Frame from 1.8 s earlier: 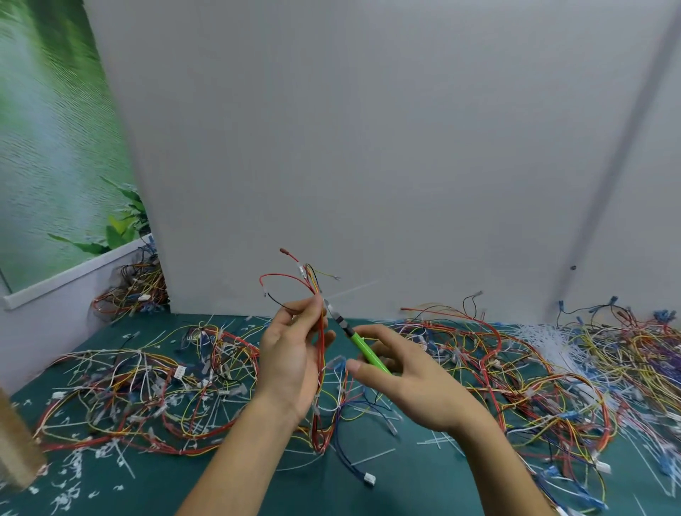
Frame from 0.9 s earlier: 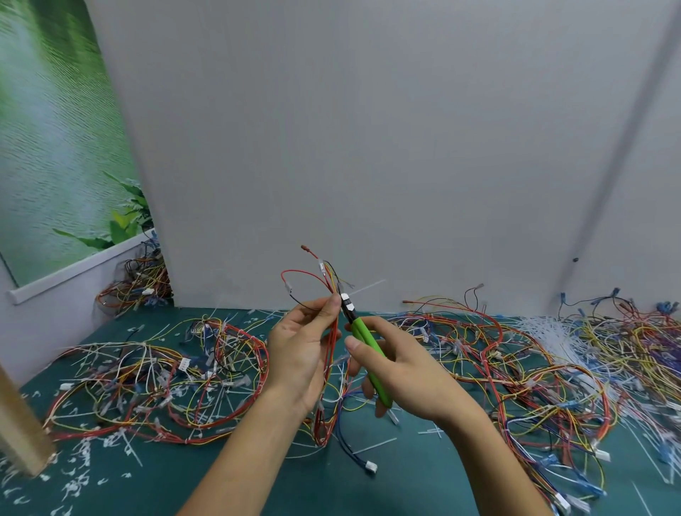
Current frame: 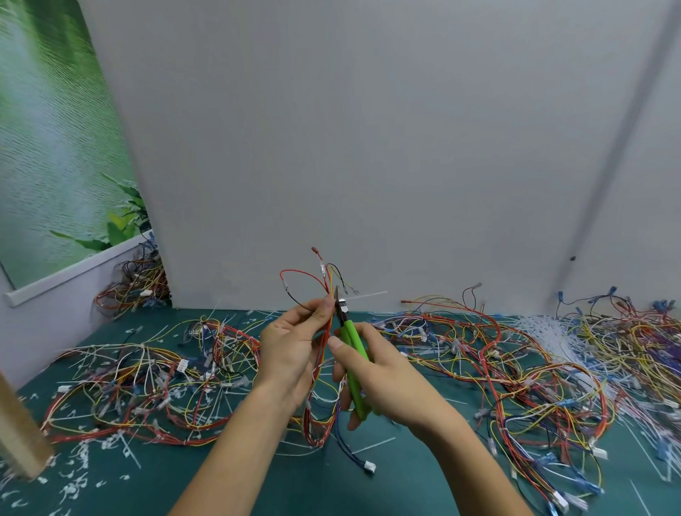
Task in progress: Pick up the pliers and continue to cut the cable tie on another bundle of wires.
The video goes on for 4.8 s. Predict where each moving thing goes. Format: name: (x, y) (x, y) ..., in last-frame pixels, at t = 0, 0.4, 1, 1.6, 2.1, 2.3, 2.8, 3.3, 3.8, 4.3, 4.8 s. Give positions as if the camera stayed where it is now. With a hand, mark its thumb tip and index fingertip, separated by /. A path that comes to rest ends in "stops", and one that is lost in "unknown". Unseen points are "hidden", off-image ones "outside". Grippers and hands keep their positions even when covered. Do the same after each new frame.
right hand: (327, 340)/(329, 335) (334, 337)/(331, 334) (333, 340)/(330, 342) (325, 342)/(327, 348) (332, 342)/(333, 351) (329, 341)/(332, 351) (332, 337)/(332, 347) (324, 339)/(327, 350) (331, 338)/(336, 354) stops

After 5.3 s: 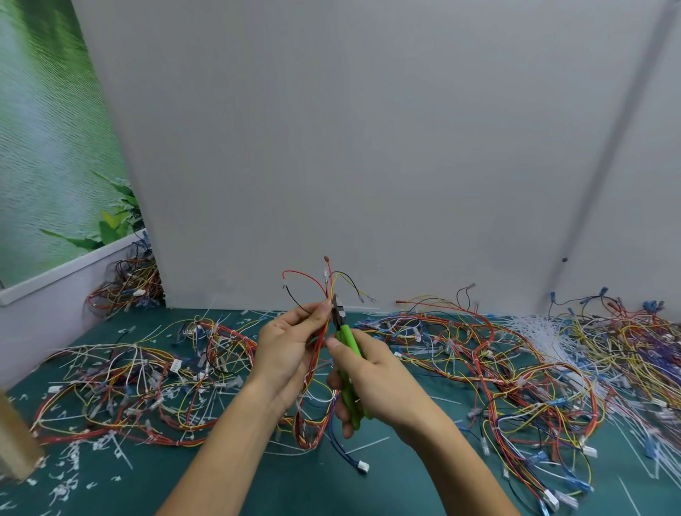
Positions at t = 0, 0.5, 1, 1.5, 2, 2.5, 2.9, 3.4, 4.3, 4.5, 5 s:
green-handled cutting pliers: (347, 342) (347, 342) (343, 344) (341, 347) (350, 337) (374, 328) (343, 337) (387, 303) (380, 303) (390, 299) (388, 299)
red, yellow and blue wire bundle: (316, 350) (317, 349) (315, 348) (314, 349) (314, 347) (311, 348) (311, 349) (344, 342) (337, 341) (344, 338) (344, 339)
left hand: (328, 309)/(331, 305) (327, 310)/(331, 306) (325, 308)/(328, 304) (323, 305)/(324, 303) (323, 306)/(325, 301) (316, 297)/(316, 294) (307, 289)/(318, 291) (333, 321)/(339, 337) (335, 340)/(345, 324) (304, 303)/(307, 291) (334, 317)/(340, 319)
right hand: (326, 340)/(330, 356) (328, 338)/(331, 355) (317, 345)/(318, 350) (312, 349)/(316, 353) (332, 335)/(327, 340) (363, 345)/(342, 336) (331, 358)/(311, 355) (377, 313)/(345, 308) (372, 313)/(337, 307) (382, 308)/(346, 301) (377, 311)/(344, 300)

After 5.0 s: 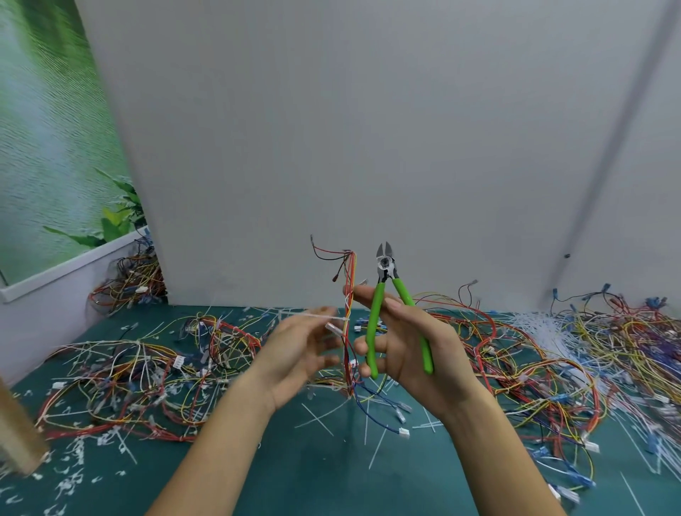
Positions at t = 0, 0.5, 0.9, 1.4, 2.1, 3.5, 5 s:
green-handled cutting pliers: (390, 295) (385, 297) (395, 295) (390, 300) (408, 290) (436, 282) (359, 324)
red, yellow and blue wire bundle: (347, 335) (338, 344) (355, 345) (347, 354) (336, 355) (363, 339) (334, 333)
left hand: (337, 313)/(343, 315) (350, 304)/(360, 324) (362, 311)/(367, 326) (376, 322)/(377, 334) (367, 329)/(358, 339) (362, 320)/(360, 308) (326, 294)/(316, 256)
right hand: (380, 307)/(346, 296) (358, 321)/(352, 300) (364, 314)/(371, 292) (366, 318)/(363, 305) (371, 321)/(373, 298) (399, 299)/(401, 276) (351, 342)/(343, 331)

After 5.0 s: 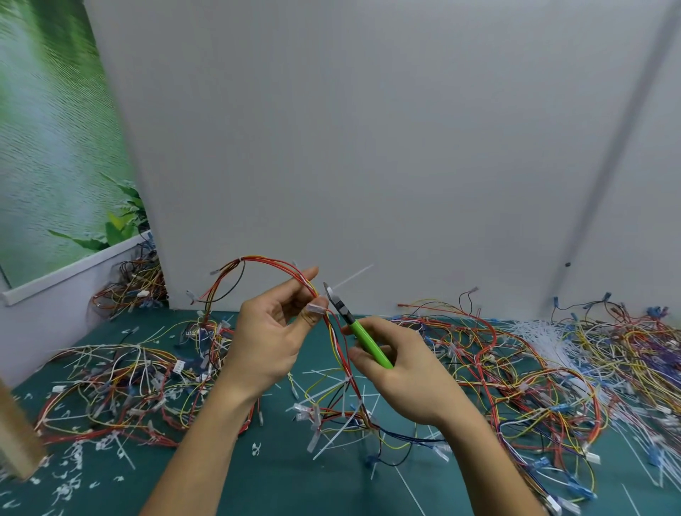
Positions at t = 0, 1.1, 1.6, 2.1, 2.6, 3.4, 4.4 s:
red, yellow and blue wire bundle: (334, 339) (341, 351) (350, 341) (351, 342) (345, 342) (335, 343) (341, 347)
left hand: (327, 301)/(318, 263) (338, 319)/(333, 278) (334, 308)/(332, 296) (338, 311)/(340, 303) (343, 309)/(345, 296) (327, 304)/(332, 308) (335, 306)/(346, 309)
right hand: (351, 349)/(343, 338) (347, 358)/(354, 368) (356, 343)/(365, 359) (356, 346)/(358, 354) (352, 344)/(363, 358) (340, 348)/(345, 361) (340, 341)/(351, 366)

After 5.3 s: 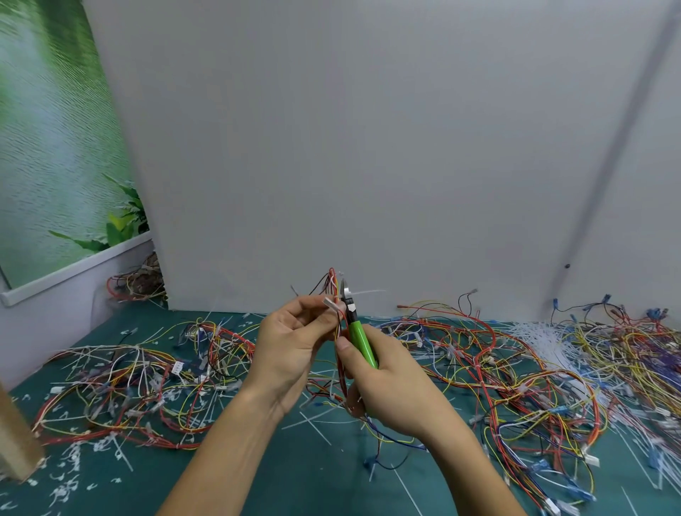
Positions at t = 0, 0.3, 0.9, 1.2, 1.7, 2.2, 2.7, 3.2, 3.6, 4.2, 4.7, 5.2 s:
right hand: (340, 338)/(348, 358) (342, 337)/(351, 359) (336, 345)/(341, 356) (342, 340)/(348, 360) (334, 346)/(342, 361) (336, 344)/(343, 360) (346, 345)/(357, 367) (346, 346)/(356, 369) (337, 347)/(350, 369) (346, 346)/(357, 364) (350, 346)/(357, 365) (341, 347)/(348, 372)

